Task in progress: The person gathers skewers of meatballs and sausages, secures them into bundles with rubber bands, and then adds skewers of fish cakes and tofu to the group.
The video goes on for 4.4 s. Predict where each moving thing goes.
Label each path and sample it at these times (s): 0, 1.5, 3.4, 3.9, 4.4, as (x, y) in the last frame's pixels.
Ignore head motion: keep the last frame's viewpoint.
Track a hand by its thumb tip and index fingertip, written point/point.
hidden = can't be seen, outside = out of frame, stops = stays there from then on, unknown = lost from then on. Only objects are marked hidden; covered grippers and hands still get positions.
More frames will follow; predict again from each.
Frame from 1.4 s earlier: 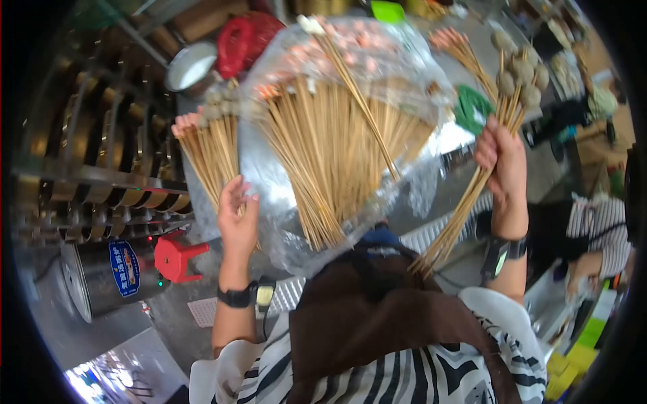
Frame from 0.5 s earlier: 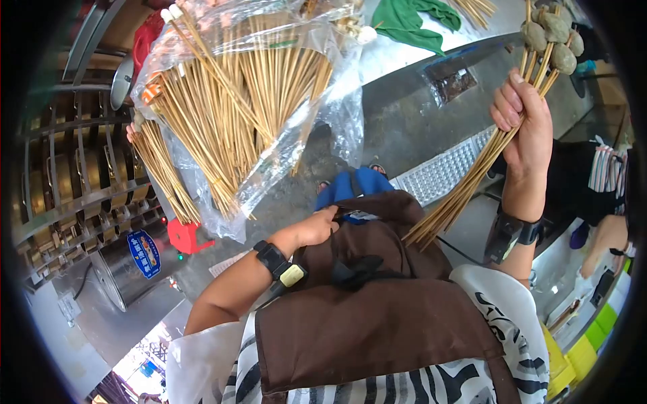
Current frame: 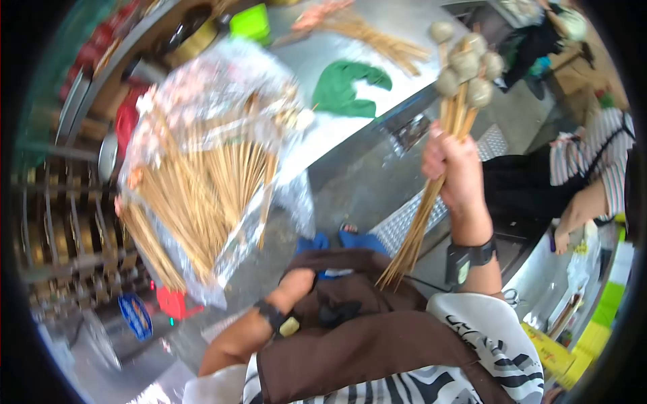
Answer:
bunch of meatball skewers: (445, 151) (524, 47) hidden hidden outside
smartphone: hidden (482, 57) hidden hidden outside
left hand: (314, 269)/(325, 259) (471, 42)/(468, 44) unknown
right hand: (436, 130)/(434, 131) (522, 52)/(514, 45) unknown

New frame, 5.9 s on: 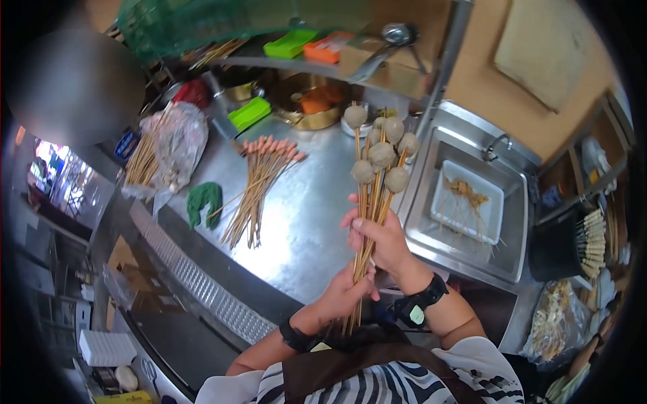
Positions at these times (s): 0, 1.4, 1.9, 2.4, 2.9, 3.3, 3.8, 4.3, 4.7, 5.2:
bunch of meatball skewers: (371, 212) (317, 239) (315, 248) (293, 243) (289, 214) (269, 199) (210, 163) (141, 162) (126, 138) (134, 135)
left hand: (374, 279)/(373, 274) (344, 226)/(320, 199) (340, 240)/(328, 241) (257, 279)/(249, 234) (273, 259)/(287, 262) (260, 246)/(257, 251) (198, 243)/(203, 245) (144, 220)/(148, 225) (125, 182)/(128, 185) (129, 176)/(133, 180)
right hand: (359, 220)/(354, 199) (307, 246)/(299, 229) (300, 264)/(291, 249) (290, 233)/(283, 233) (286, 226)/(287, 225) (284, 247)/(283, 237) (251, 303)/(250, 307) (260, 309)/(262, 310) (217, 283)/(220, 284) (184, 255)/(188, 257)

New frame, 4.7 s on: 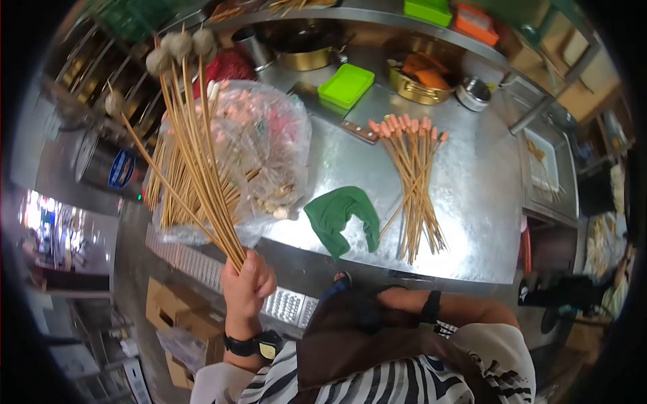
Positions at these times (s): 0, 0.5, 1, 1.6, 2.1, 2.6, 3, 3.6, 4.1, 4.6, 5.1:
bunch of meatball skewers: (197, 157) (231, 143) (223, 118) (256, 98) (341, 109) (378, 119) (400, 151) (410, 190) (444, 196) (448, 217) (452, 212)
yellow rubber band: hidden hidden hidden hidden (339, 180) (354, 218) (364, 240) (373, 263) (397, 270) (408, 265) (412, 257)
left hand: (249, 259)/(256, 260) (263, 243)/(271, 246) (245, 221)/(249, 223) (248, 172)/(258, 170) (330, 185)/(338, 175) (350, 205)/(350, 203) (385, 216)/(386, 221) (398, 239)/(402, 253) (425, 252)/(422, 263) (417, 244)/(416, 236) (403, 247)/(400, 248)
right hand: (399, 309)/(396, 308) (370, 305)/(369, 302) (364, 181)/(363, 176) (374, 160)/(375, 154) (352, 172)/(348, 167) (369, 236)/(357, 233) (365, 247)/(358, 243) (373, 255)/(365, 251) (392, 268)/(384, 268) (417, 257)/(411, 245) (418, 250)/(411, 247)

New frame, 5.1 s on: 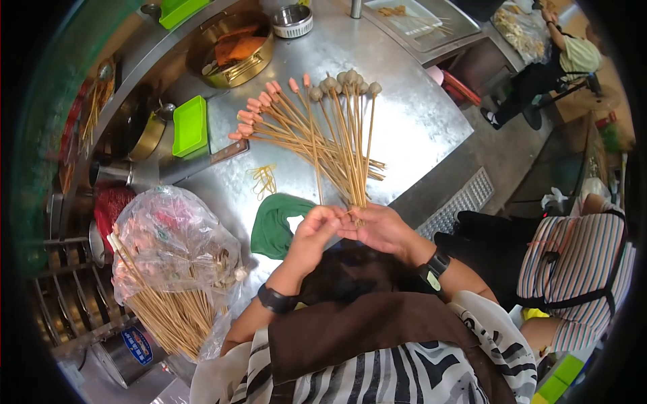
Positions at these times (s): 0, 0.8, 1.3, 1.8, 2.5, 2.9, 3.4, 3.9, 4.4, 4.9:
bunch of meatball skewers: (351, 146) (365, 142) (365, 139) (355, 140) (359, 138) (364, 134) (372, 141) (368, 139) (364, 136) (364, 134)
yellow rubber band: (355, 217) (381, 216) (396, 216) (386, 204) (377, 199) (371, 196) (383, 207) (390, 203) (377, 200) hidden
left hand: (337, 220)/(336, 222) (389, 201)/(396, 208) (381, 188)/(390, 191) (370, 196)/(375, 195) (354, 190)/(380, 195) (360, 195)/(360, 189) (383, 199)/(396, 205) (382, 196)/(388, 196) (375, 196)/(379, 195) (372, 195)/(374, 192)
right hand: (355, 204)/(346, 208) (381, 207)/(379, 215) (412, 250)/(411, 246) (416, 210)/(411, 203) (363, 206)/(357, 209) (379, 195)/(377, 199) (390, 200)/(380, 217) (422, 206)/(422, 208) (401, 197)/(400, 183) (381, 202)/(365, 210)

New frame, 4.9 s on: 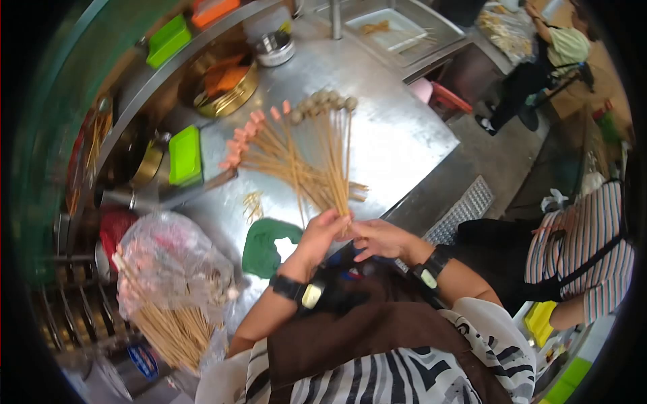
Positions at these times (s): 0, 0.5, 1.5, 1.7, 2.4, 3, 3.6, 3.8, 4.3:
bunch of meatball skewers: (334, 160) (348, 155) (340, 149) stops
bunch of sausage skewers: (293, 167) (293, 167) (281, 163) (281, 159) (279, 163) (291, 195) (293, 153) (295, 154) (285, 151)
left hand: (346, 218)/(350, 214) (343, 229)/(342, 214) (252, 227)/(267, 221) (247, 241)/(267, 233) (246, 254)/(261, 246) (268, 251)/(246, 219) (295, 170)/(285, 165) (300, 172)/(289, 167) (290, 165)/(280, 150)
right hand: (353, 225)/(341, 232) (344, 217)/(337, 224) (298, 196)/(305, 164) (308, 183)/(308, 175) (304, 187)/(305, 181) (279, 216)/(284, 211) (321, 141)/(309, 102) (155, 217)/(118, 145) (141, 187)/(126, 143)

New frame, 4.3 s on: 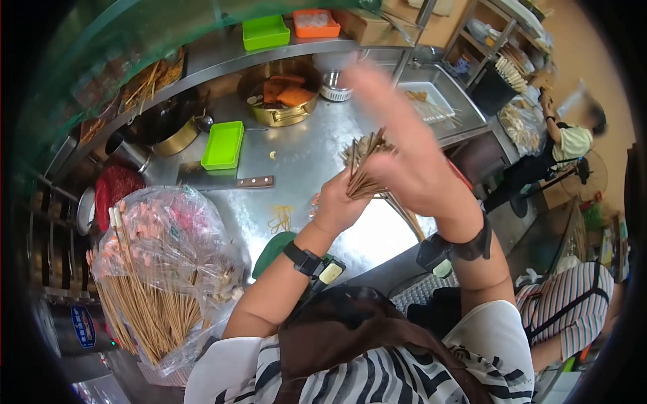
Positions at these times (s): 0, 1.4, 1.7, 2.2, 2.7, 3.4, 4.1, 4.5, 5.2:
bunch of sausage skewers: (359, 177) (219, 210) (164, 238) (153, 257) (208, 227) (201, 229) (287, 191) (334, 216) (316, 212)
yellow rubber band: hidden hidden hidden (282, 204) (265, 252) (285, 274) hidden hidden hidden
left hand: (372, 189)/(368, 174) (272, 236)/(273, 239) (227, 271)/(224, 277) (220, 279)/(214, 278) (261, 256)/(258, 248) (264, 260)/(262, 258) (295, 208)/(291, 219) (328, 234)/(325, 240) (326, 290)/(320, 285)
right hand: (357, 147)/(347, 105) (305, 280)/(294, 269) (284, 214)/(281, 212) (285, 199)/(285, 198) (270, 246)/(269, 250) (292, 289)/(267, 286) (302, 282)/(311, 284) (321, 287)/(328, 299) (309, 270)/(302, 274)

